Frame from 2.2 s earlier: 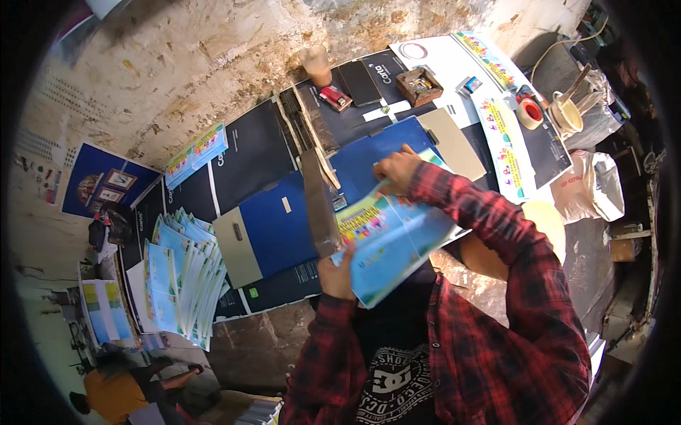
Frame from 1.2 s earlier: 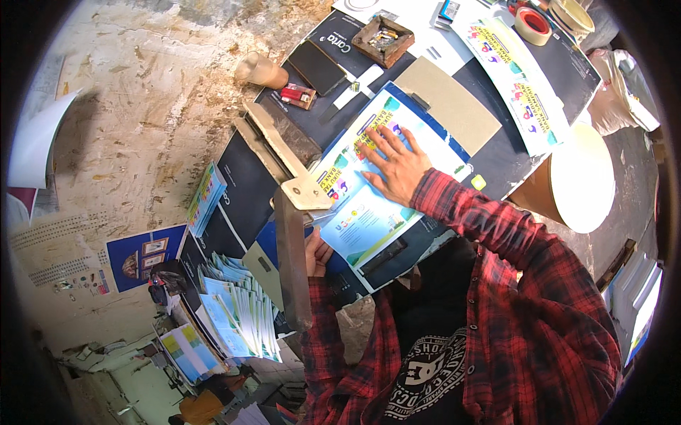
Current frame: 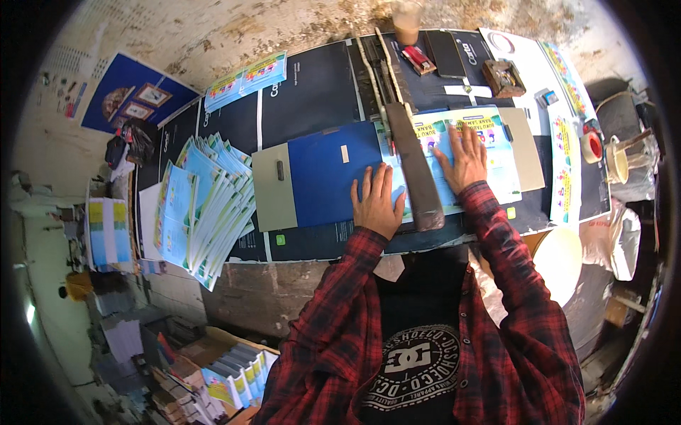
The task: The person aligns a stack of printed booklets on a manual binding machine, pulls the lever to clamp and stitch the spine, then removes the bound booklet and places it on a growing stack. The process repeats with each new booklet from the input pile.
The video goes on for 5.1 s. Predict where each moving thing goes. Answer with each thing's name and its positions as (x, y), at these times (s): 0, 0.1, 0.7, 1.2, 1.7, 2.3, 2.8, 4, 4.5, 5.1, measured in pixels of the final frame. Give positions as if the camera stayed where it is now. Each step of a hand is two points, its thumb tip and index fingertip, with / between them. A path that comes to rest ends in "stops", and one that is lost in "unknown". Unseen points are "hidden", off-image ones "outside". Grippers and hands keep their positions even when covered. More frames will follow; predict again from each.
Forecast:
blue printed booklet: (447, 161) (447, 162) (455, 159) (442, 167) (445, 157) (418, 164) (422, 167) (364, 172) (370, 171) (379, 173)
left hand: (399, 198)/(386, 171) (401, 196)/(386, 169) (403, 195)/(389, 168) (404, 191)/(392, 165) (398, 187)/(395, 165) (375, 189)/(373, 167) (373, 192)/(371, 169) (296, 180)/(301, 183) (305, 180)/(307, 182) (380, 197)/(359, 168)
right hand: (435, 152)/(452, 125) (441, 145)/(461, 117) (399, 198)/(413, 141) (395, 175)/(407, 128) (473, 151)/(505, 127) (450, 153)/(483, 128) (367, 194)/(391, 131) (392, 182)/(407, 150) (399, 179)/(414, 147) (414, 178)/(418, 143)

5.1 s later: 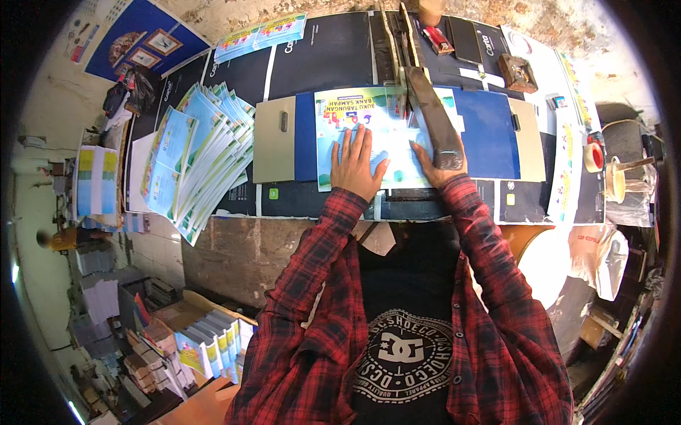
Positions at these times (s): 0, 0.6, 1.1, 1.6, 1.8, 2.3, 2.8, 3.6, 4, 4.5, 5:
blue printed booklet: (387, 138) (392, 136) (387, 136) (390, 139) (375, 141) (360, 139) (357, 139) (312, 150) (99, 133) (177, 168) (186, 147)
heavy-duty stapler with brown lever: (429, 108) (418, 102) (422, 104) (422, 102) (422, 102) (422, 102) (416, 100) (422, 103) stops
left hand: (384, 162)/(367, 130) (393, 159)/(373, 131) (391, 160)/(369, 131) (391, 151)/(373, 106) (382, 150)/(363, 106) (366, 149)/(345, 106) (364, 151)/(343, 106) (243, 190)/(247, 182) (102, 186)/(101, 179) (140, 200)/(153, 219) (184, 136)/(169, 133)
right hand: (420, 150)/(430, 116) (392, 133)/(419, 90) (422, 103)/(427, 71) (459, 142)/(475, 126) (443, 147)/(463, 121) (445, 134)/(453, 114) (378, 146)/(406, 89) (511, 123)/(517, 101) (542, 192)/(545, 177) (518, 183)/(525, 164) (502, 185)/(511, 167)

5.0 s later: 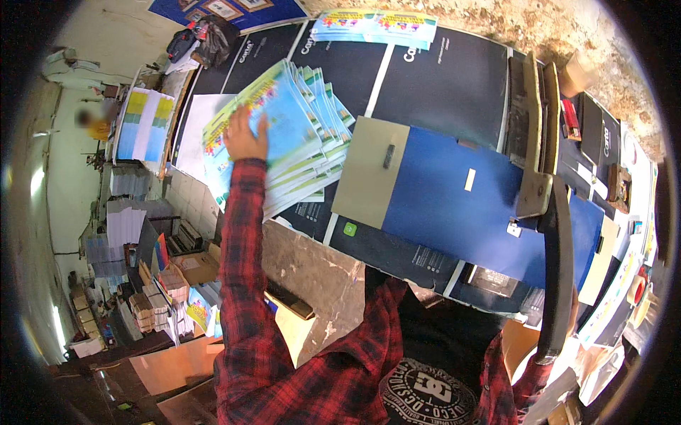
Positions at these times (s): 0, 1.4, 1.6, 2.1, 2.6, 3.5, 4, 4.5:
blue printed booklet: (617, 282) (613, 280) (611, 276) (569, 348) (520, 275) (517, 265) (511, 266) (533, 235)
left hand: (259, 112)/(242, 102) (254, 256)/(252, 240) (378, 344)/(393, 319) (477, 376)/(504, 317) (456, 255)/(460, 249) (434, 248)/(431, 221) (433, 250)/(433, 236) (478, 200)/(476, 190)
right hand: (560, 303)/(575, 284) (598, 278)/(622, 292) (600, 276)/(623, 291) (586, 349)/(592, 339) (532, 252)/(546, 236) (536, 286)/(572, 269) (541, 261)/(561, 247) (526, 229)/(550, 211)

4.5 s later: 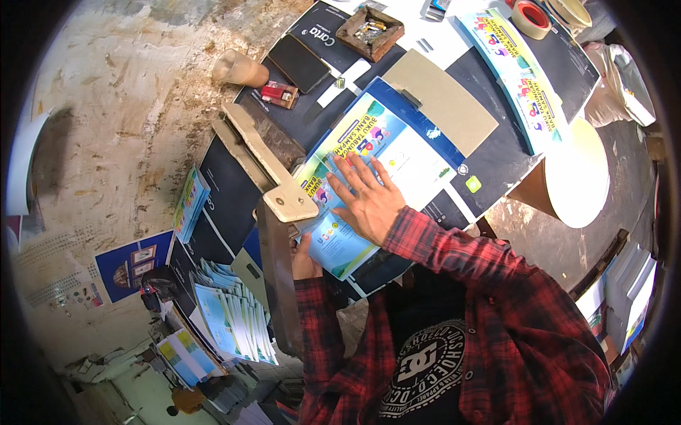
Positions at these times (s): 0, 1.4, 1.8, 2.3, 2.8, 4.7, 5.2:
blue printed booklet: (367, 186) (380, 172) (377, 172) (373, 175) (369, 182) (343, 203) (346, 203)
heavy-duty stapler with brown lever: (275, 244) (275, 244) (275, 244) (275, 244) (270, 249) (256, 280) (273, 245)
left hand: (304, 232)/(304, 223) (312, 232)/(319, 227) (312, 233)/(308, 225) (357, 232)/(328, 215) (357, 226)/(328, 211) (334, 241)/(316, 226) (336, 243)/(317, 228)
right hand: (338, 208)/(334, 172) (337, 200)/(337, 158) (340, 198)/(336, 158) (379, 150)/(367, 120) (260, 288)/(256, 211) (243, 276)/(220, 218) (313, 276)/(276, 240)

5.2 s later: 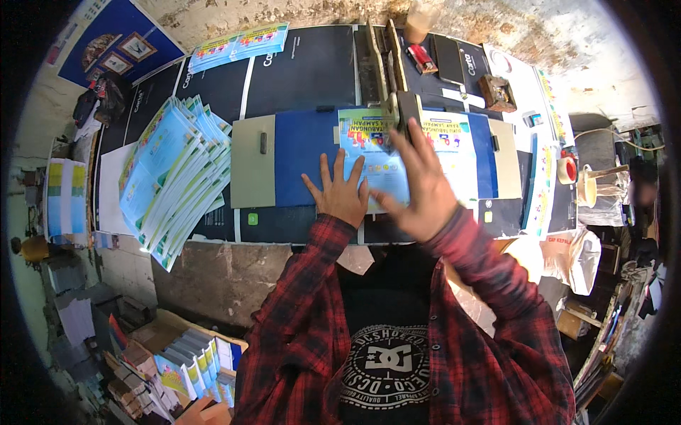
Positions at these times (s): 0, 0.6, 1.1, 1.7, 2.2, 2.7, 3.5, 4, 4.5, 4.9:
blue printed booklet: (406, 160) (416, 171) (370, 161) (370, 160) (369, 161) (369, 160) (373, 158) stops
heavy-duty stapler with brown lever: (413, 127) (424, 140) (424, 140) (424, 140) (424, 140) (413, 127) (413, 135) stops
small strip of staples: hidden hidden hidden hidden hidden hidden hidden (530, 130) (523, 122) (496, 73)
left hand: (363, 183)/(359, 159) (340, 159)/(335, 157) (278, 158)/(275, 161) (289, 157)/(282, 158) (373, 185)/(355, 154) (377, 184)/(357, 154) (374, 184)/(354, 153) (339, 181)/(337, 161) (376, 47)/(371, 37) (380, 55)/(376, 53)
right hand: (386, 183)/(397, 128) (427, 184)/(450, 156) (370, 179)/(387, 149) (387, 175)/(406, 141) (396, 172)/(408, 142) (371, 151)/(405, 98) (464, 83)/(462, 69) (528, 131)/(529, 129) (523, 128)/(522, 122) (499, 75)/(497, 64)

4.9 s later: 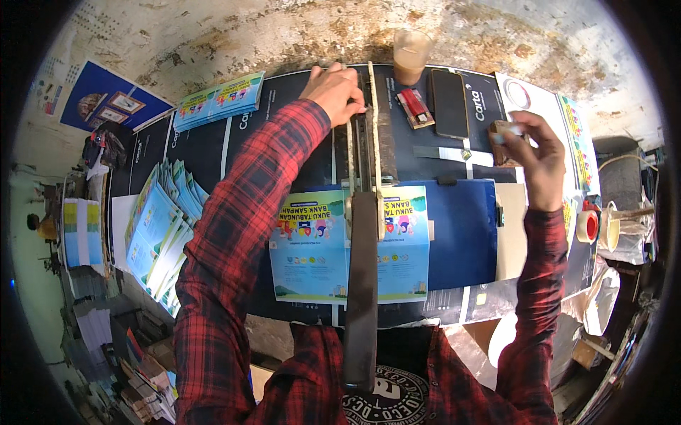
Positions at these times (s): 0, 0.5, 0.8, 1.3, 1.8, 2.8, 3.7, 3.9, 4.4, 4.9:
heavy-duty stapler with brown lever: (363, 255) (363, 255) (363, 255) (363, 255) (363, 255) (363, 255) (363, 255) (363, 255) (370, 248) (377, 239)
small strip of staples: (504, 134) (365, 147) (367, 155) (365, 161) hidden hidden hidden hidden hidden hidden
metal staple pusher rod: (362, 119) (361, 81) (359, 70) (365, 74) (366, 86) hidden hidden hidden hidden hidden
left hand: (361, 112)/(356, 109) (358, 62)/(358, 61) (356, 44)/(355, 44) (367, 52)/(362, 52) (370, 52)/(356, 38) (345, 260)/(329, 231) (355, 267)/(344, 239) stops
right hand: (508, 137)/(507, 120) (382, 150)/(369, 137) (384, 154)/(374, 143) (377, 162)/(366, 156) (389, 150)/(378, 128) (401, 257)/(413, 229) (395, 256)/(413, 227) (404, 249)/(424, 207) (318, 302)/(351, 243) (339, 301)/(364, 242)

